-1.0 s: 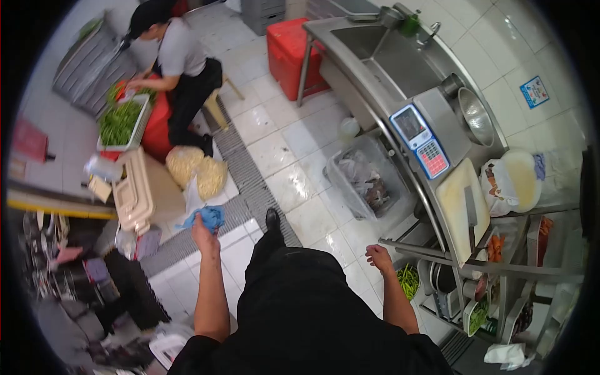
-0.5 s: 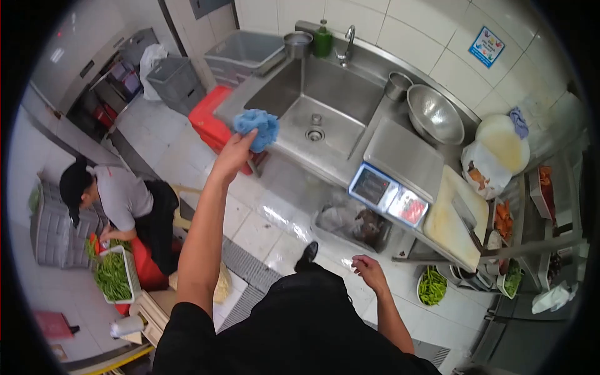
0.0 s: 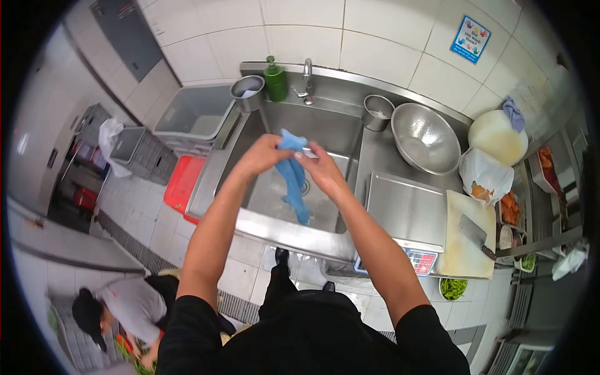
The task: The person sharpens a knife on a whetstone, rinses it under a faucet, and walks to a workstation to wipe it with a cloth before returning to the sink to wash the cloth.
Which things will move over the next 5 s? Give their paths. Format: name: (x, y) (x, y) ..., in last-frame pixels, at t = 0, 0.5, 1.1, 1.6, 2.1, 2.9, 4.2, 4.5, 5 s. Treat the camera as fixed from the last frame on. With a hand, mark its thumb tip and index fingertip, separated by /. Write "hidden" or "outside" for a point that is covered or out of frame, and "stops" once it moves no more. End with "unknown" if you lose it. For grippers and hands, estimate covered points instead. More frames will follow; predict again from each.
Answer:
blue cloth: (293, 173) (308, 116) (296, 136) (302, 120) (296, 118) hidden (299, 131) (295, 124) (297, 114)
left hand: (292, 150)/(293, 150) (295, 99)/(296, 89) (302, 100)/(307, 105) (297, 113)/(301, 114) (300, 116)/(299, 118) (303, 101)/(313, 104) (307, 121)/(307, 121) (295, 98)/(298, 101) (294, 93)/(296, 92)
right hand: (303, 153)/(307, 151) (311, 113)/(308, 119) (297, 103)/(302, 109) (302, 109)/(306, 115) (306, 101)/(310, 106) (298, 97)/(304, 104) (307, 109)/(308, 107) (298, 116)/(304, 118) (304, 107)/(302, 105)

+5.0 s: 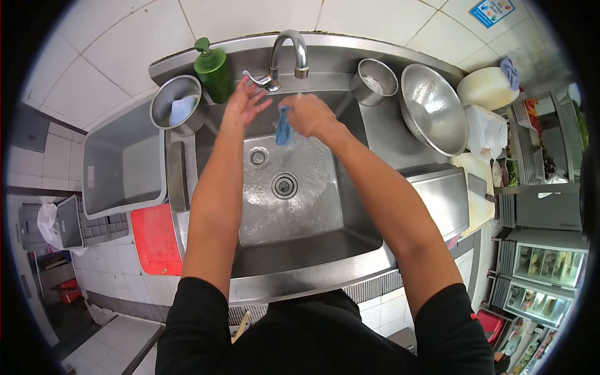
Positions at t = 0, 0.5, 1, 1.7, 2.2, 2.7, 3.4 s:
blue cloth: (282, 127) (312, 124) (295, 111) (339, 199) (341, 193) (328, 190) (302, 238)
left hand: (253, 84)/(253, 79) (313, 127)/(310, 108) (306, 129)/(304, 99) (336, 208)/(335, 202) (364, 194)/(352, 198) (298, 204)/(290, 186) (260, 266)/(255, 262)
right hand: (293, 113)/(283, 107) (322, 138)/(328, 117) (315, 122)/(303, 104) (343, 208)/(345, 200) (349, 169)/(353, 168) (340, 194)/(339, 187) (334, 224)/(322, 219)

